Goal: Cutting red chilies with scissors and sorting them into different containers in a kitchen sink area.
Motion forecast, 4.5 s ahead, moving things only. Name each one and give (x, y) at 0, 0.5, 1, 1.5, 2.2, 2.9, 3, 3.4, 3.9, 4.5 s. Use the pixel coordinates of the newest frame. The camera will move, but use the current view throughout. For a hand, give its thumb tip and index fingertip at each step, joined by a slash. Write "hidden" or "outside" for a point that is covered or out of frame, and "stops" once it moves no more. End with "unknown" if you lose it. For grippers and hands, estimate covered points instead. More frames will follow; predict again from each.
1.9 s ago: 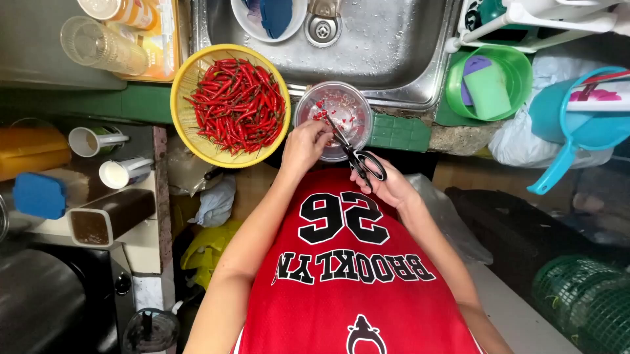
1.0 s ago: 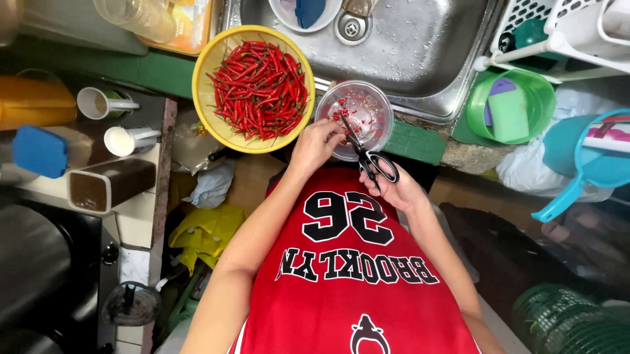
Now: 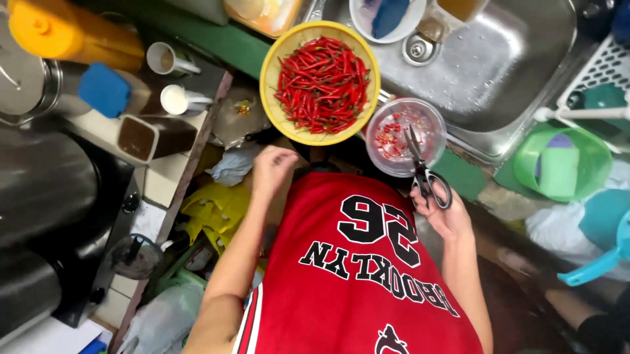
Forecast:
black-handled scissors: (421, 170) (415, 168) (416, 172) (408, 172) (410, 175) (410, 175) (410, 174) (410, 173) (412, 173) (415, 167)
red chili pepper: hidden hidden (328, 87) (401, 129) (400, 150) (401, 149) (401, 148) (402, 149) (405, 146) (405, 145)
left hand: (295, 157)/(294, 154) (303, 106)/(309, 98) (327, 97)/(329, 87) (399, 149)/(397, 140) (397, 154)/(391, 154) (398, 154)/(393, 154) (398, 154)/(393, 154) (400, 154)/(395, 154) (402, 151)/(402, 148) (403, 150)/(401, 149)
right hand: (432, 186)/(430, 186) (426, 185)/(427, 189) (425, 191)/(422, 190) (420, 190)/(407, 176) (414, 193)/(409, 181) (415, 190)/(410, 187) (415, 190)/(410, 186) (425, 185)/(408, 180) (424, 184)/(413, 190) (423, 180)/(414, 183)

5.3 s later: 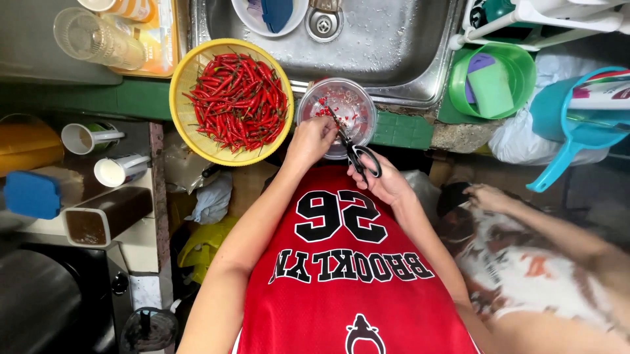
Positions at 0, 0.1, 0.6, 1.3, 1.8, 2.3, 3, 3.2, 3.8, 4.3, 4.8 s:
black-handled scissors: (349, 148) (348, 147) (359, 139) (353, 122) (346, 143) (351, 150) (357, 154) (355, 154) (358, 157) (354, 156) (353, 154)
red chili pepper: hidden hidden hidden (263, 75) (262, 92) (324, 136) (331, 139) (332, 138) (337, 140) (337, 135) (335, 133)
left hand: (338, 134)/(335, 133) (334, 130)/(333, 131) (326, 127)/(331, 120) (271, 83)/(262, 83) (260, 109)/(258, 103) (312, 147)/(314, 142) (324, 148)/(324, 144) (327, 147)/(325, 143) (333, 147)/(331, 144) (335, 143)/(332, 142) (337, 140)/(333, 142)
right hand: (362, 157)/(355, 157) (358, 161)/(353, 155) (373, 145)/(369, 156) (367, 131)/(365, 140) (359, 156)/(348, 143) (361, 164)/(350, 148) (374, 161)/(359, 163) (369, 169)/(358, 161) (374, 163)/(364, 171) (366, 168)/(358, 163) (364, 169)/(355, 160)

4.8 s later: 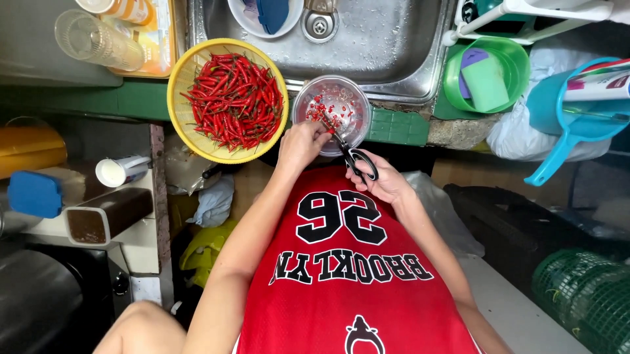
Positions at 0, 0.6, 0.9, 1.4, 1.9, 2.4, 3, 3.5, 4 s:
left hand: (330, 136)/(326, 138) (327, 136)/(323, 138) (329, 135)/(326, 136) (329, 133)/(325, 136) (328, 134)/(325, 136) (330, 131)/(329, 132) (210, 138)/(206, 136) (202, 137)/(201, 135) (236, 125)/(233, 126)
right hand: (357, 164)/(348, 156) (357, 163)/(350, 154) (357, 159)/(349, 154) (360, 153)/(354, 154) (356, 157)/(348, 149) (360, 151)/(351, 151) (365, 147)/(361, 150) (364, 145)/(360, 150) (366, 152)/(359, 153)

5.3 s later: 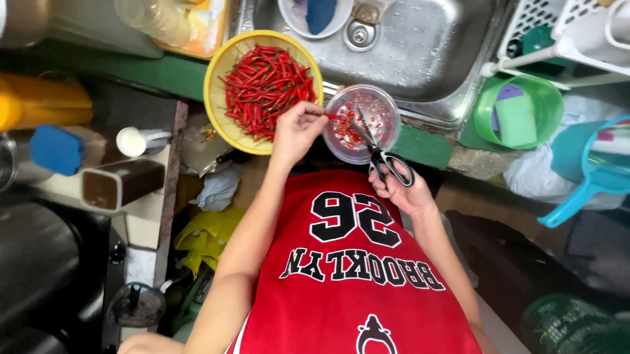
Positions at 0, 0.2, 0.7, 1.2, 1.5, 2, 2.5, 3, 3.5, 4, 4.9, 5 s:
red chili pepper: (337, 117) (355, 126) (354, 138) (353, 138) (353, 136) (357, 136) (357, 136) (357, 134) (354, 131) (352, 128) (354, 132) (348, 127)
left hand: (324, 119)/(323, 110) (345, 134)/(342, 127) (345, 143)/(344, 137) (346, 144)/(346, 138) (346, 142)/(347, 137) (352, 142)/(353, 137) (355, 144)/(353, 136) (358, 142)/(355, 138) (356, 140)/(352, 137) stops
right hand: (396, 164)/(386, 172) (396, 166)/(385, 173) (380, 174)/(374, 159) (386, 168)/(374, 162) (382, 171)/(373, 162) (387, 168)/(376, 172) (382, 171)/(374, 161) (384, 166)/(373, 160) (385, 165)/(376, 166) (382, 170)/(373, 159) stops

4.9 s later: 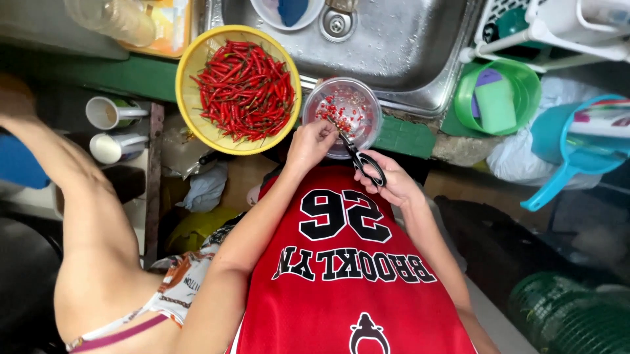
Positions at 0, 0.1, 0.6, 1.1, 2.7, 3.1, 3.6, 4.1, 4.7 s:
black-handled scissors: (353, 150) (353, 151) (354, 145) (347, 145) hidden (368, 132) (362, 139) (357, 137) (365, 132)
red chili pepper: hidden hidden hidden hidden (325, 113) (335, 122) (336, 125) (335, 125) (337, 120)
left hand: (336, 135)/(336, 135) (334, 135)/(334, 133) (188, 169)/(182, 167) (252, 125)/(255, 121) (335, 115)/(331, 103) (336, 129)/(332, 121) (331, 135)/(329, 128) (332, 134)/(330, 127) (334, 129)/(334, 123)
right hand: (365, 168)/(357, 154) (366, 166)/(356, 151) (373, 151)/(374, 152) (368, 152)/(365, 155) unknown

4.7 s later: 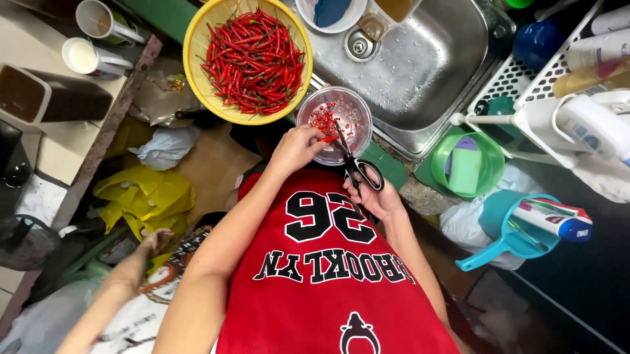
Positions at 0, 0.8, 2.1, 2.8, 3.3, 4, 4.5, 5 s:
black-handled scissors: (350, 160) (346, 151) (325, 152) (320, 150) (320, 147) (322, 145) (336, 148) (333, 141)
red chili pepper: (330, 140) (324, 133) (325, 132) (321, 122) (323, 117) (324, 115) hidden hidden
left hand: (324, 146)/(325, 141) (323, 140)/(323, 133) (323, 140)/(324, 136) (319, 134)/(316, 135) (320, 133)/(317, 136) (322, 134)/(322, 135) (269, 122)/(270, 117) (163, 74)/(163, 61)
right hand: (365, 168)/(349, 173) (362, 158)/(352, 166) (331, 165)/(325, 166) (321, 166)/(322, 158) (320, 162)/(321, 155) (325, 159)/(322, 158) (343, 163)/(342, 163) (343, 156)/(342, 161)

